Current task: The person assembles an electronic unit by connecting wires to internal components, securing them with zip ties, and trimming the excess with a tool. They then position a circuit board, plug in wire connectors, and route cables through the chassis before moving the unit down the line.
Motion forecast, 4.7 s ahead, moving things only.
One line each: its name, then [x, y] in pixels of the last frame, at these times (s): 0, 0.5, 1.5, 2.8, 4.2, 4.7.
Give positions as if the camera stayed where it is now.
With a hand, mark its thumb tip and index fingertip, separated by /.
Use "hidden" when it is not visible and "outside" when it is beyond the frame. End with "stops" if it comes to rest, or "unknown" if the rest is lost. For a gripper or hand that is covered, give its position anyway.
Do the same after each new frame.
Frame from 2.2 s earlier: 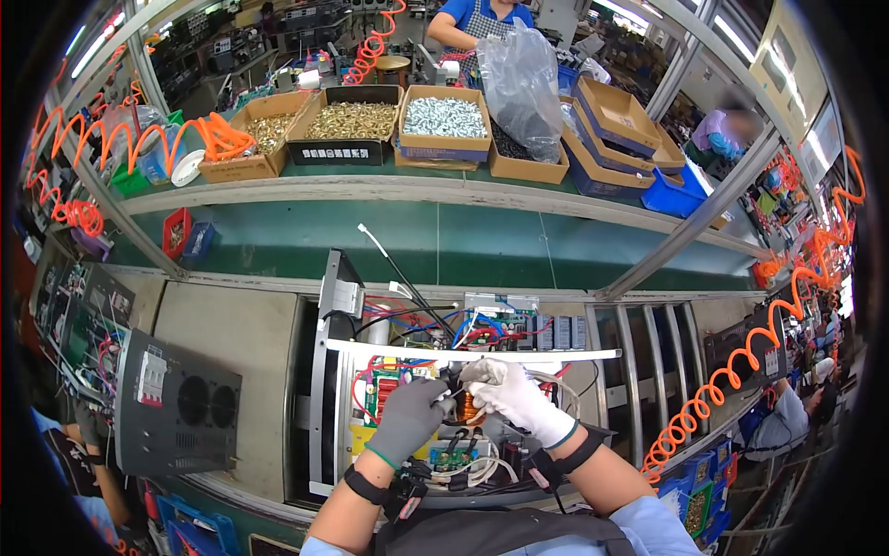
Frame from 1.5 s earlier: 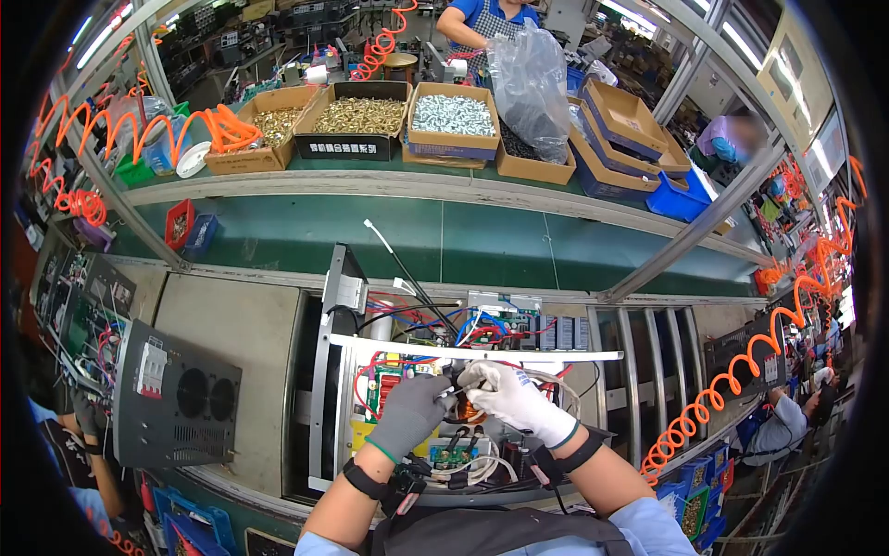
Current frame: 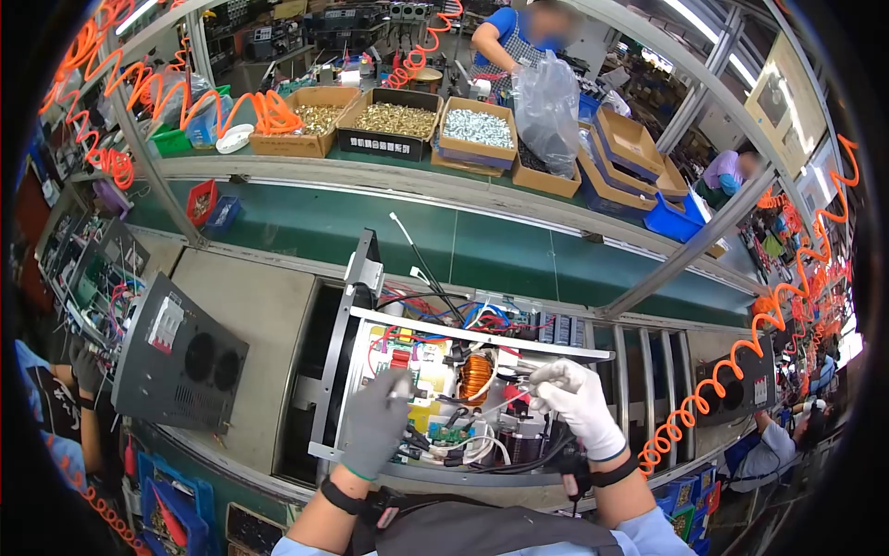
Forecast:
thin red and black wire with white connector: [511, 398] [482, 380] [462, 347] [458, 348] [453, 354] [461, 351]
left hand: [420, 399]/[427, 386] [449, 381]/[449, 376] [450, 371]/[447, 359] [458, 369]/[448, 363] [449, 364]/[440, 358] [456, 366]/[453, 368]
right hand: [533, 393]/[525, 382] [505, 369]/[494, 356] [480, 332]/[475, 325] [470, 338]/[468, 333] [467, 355]/[463, 347] [471, 349]/[465, 346]

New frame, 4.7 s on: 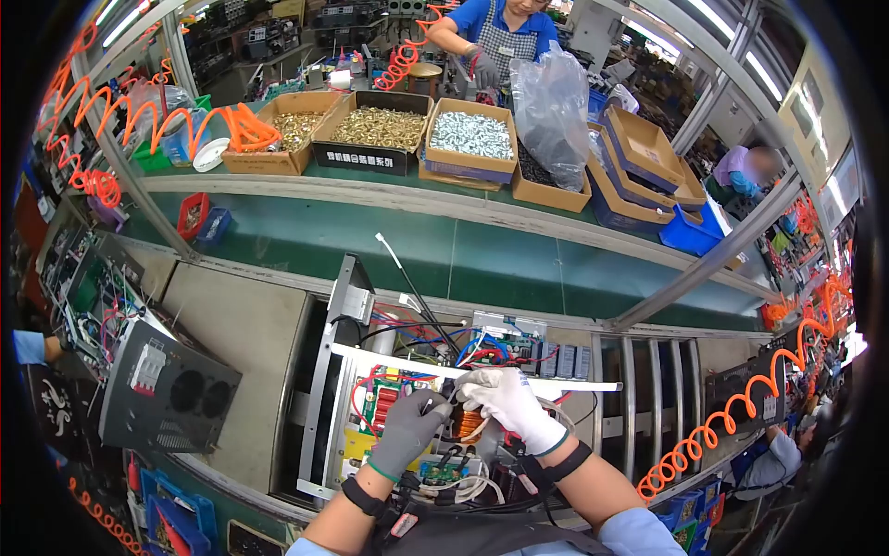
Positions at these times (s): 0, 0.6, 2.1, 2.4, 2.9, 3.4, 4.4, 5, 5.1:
thin red and black wire with white connector: [453, 391] [452, 394] [441, 399] [446, 404] [433, 425] [442, 447] [448, 431] stops
left hand: [446, 408]/[444, 408] [447, 411]/[445, 409] [407, 433]/[423, 414] [450, 427]/[457, 415] [432, 459]/[427, 436] [400, 489]/[404, 487] [429, 455]/[421, 450] [433, 456]/[432, 459] [432, 455]/[431, 457]
right hand: [464, 390]/[457, 385] [462, 392]/[458, 385] [460, 408]/[447, 383] [458, 409]/[448, 383] [456, 457]/[447, 421] [493, 547]/[489, 526] [461, 472]/[451, 453] [457, 469]/[465, 453] [456, 465]/[463, 451]

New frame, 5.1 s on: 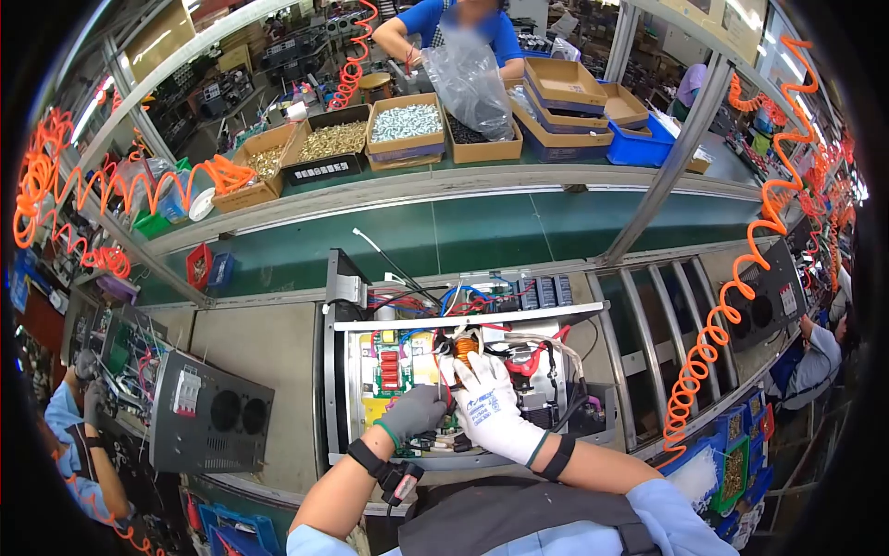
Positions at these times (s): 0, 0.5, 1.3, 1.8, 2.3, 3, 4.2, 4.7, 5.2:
left hand: [441, 405]/[442, 409] [448, 417]/[455, 411] [449, 417]/[448, 415] stops
right hand: [462, 408]/[466, 393] [474, 418]/[482, 411] [466, 411]/[469, 411] [467, 408]/[469, 408] [467, 410]/[469, 410] [464, 417]/[461, 414] unknown

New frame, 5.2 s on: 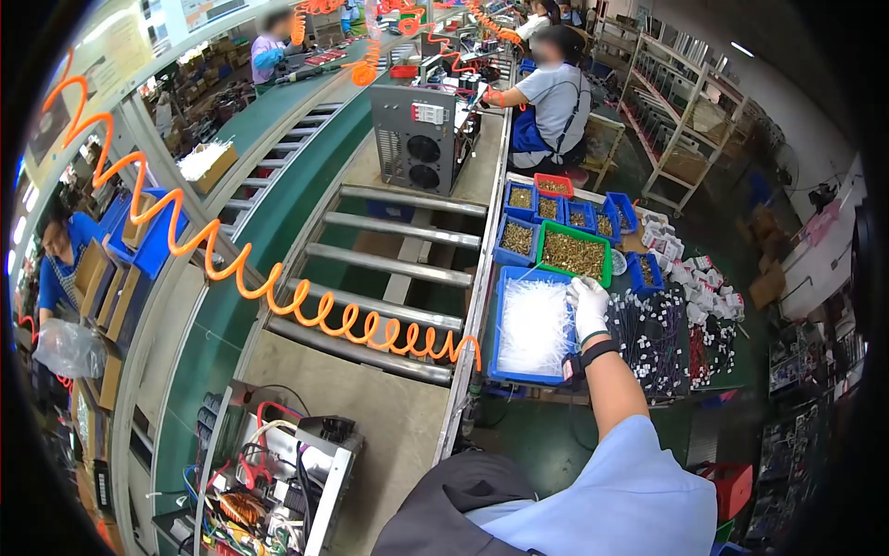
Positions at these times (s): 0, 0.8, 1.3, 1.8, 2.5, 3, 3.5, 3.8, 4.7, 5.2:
white zip tie: [571, 285] [287, 546] [320, 514] [298, 535] outside [299, 534] hidden hidden [292, 497] [304, 494]
left hand: outside/[284, 555] [311, 555]/[317, 549] [315, 553]/[315, 546] [309, 531]/[309, 524] [335, 531]/[324, 516] [314, 532]/[303, 515] [294, 510]/[298, 500] [296, 507]/[301, 497] stops
right hand: [578, 278]/[581, 279] outside/[293, 549] [327, 506]/[324, 506] [290, 482]/[281, 480] [309, 475]/[306, 467] [312, 479]/[304, 476] [309, 483]/[306, 473] [316, 497]/[313, 478] [312, 488]/[315, 481] [317, 486]/[318, 482]

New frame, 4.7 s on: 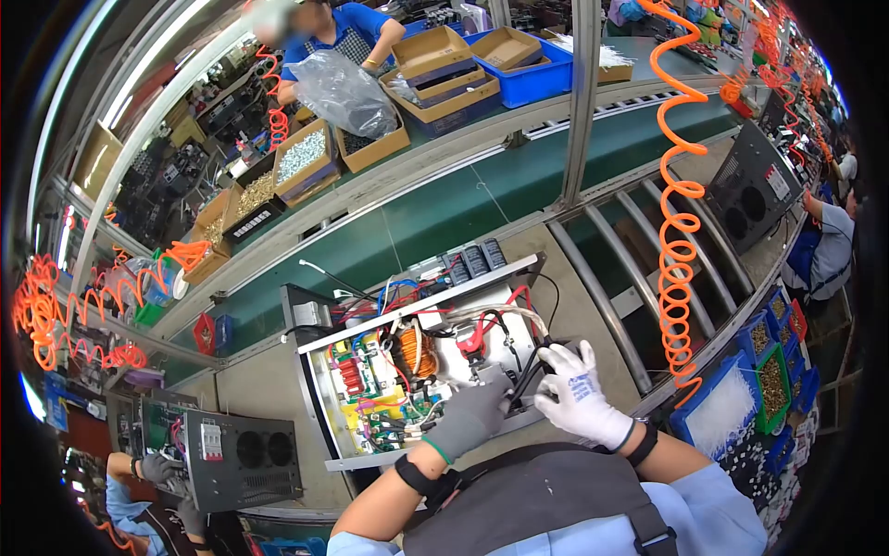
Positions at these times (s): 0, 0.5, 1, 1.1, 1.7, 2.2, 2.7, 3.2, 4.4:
white zip tie: [511, 393] [531, 401] [522, 405] stops
left hand: [507, 401]/[507, 395] [517, 404]/[509, 402] [518, 410]/[508, 403] [521, 411]/[509, 404] [513, 408]/[507, 398] [511, 372]/[505, 367] [541, 342]/[532, 345] [533, 339]/[526, 330] [542, 347]/[529, 323]
right hand: [539, 400]/[546, 396] [544, 402]/[541, 397] [529, 412]/[528, 406] [526, 412]/[524, 405] [547, 401]/[541, 409] [617, 332]/[605, 335] [548, 346]/[539, 344] [554, 350]/[546, 355] [550, 337]/[546, 344]

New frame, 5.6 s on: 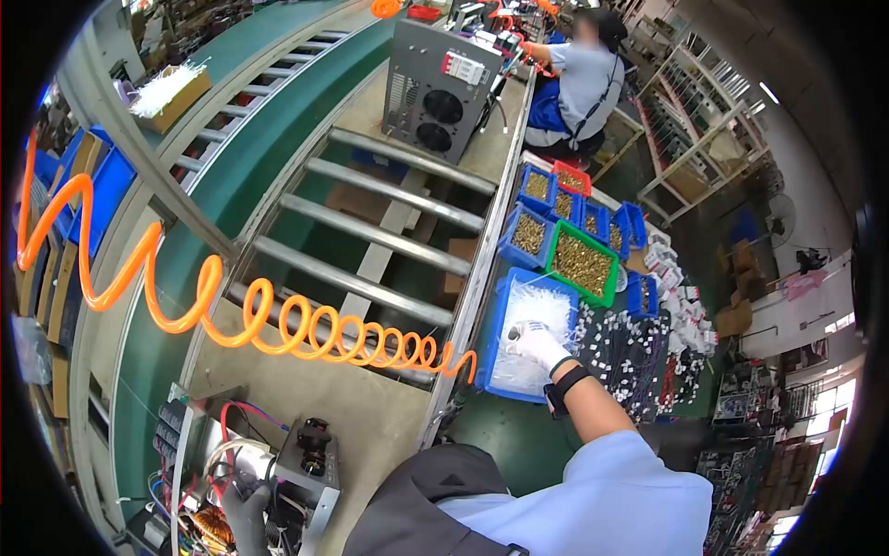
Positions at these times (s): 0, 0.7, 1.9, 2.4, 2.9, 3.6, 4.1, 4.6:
white zip tie: hidden [559, 315] [546, 278] [525, 283] [420, 410] [267, 465] [273, 475] [266, 464]
left hand: [264, 490]/[257, 482] [265, 493]/[261, 488] [264, 495]/[258, 486] [264, 495]/[259, 486] [262, 493]/[261, 486] [264, 496]/[254, 487] [256, 506]/[249, 499] [264, 505]/[259, 500]
right hand: [510, 345]/[514, 336] [553, 320]/[554, 318] [549, 285]/[548, 287] [534, 284]/[534, 288] [434, 393]/[426, 392] [269, 458]/[269, 463] [277, 471]/[280, 469] [265, 463]/[284, 457]

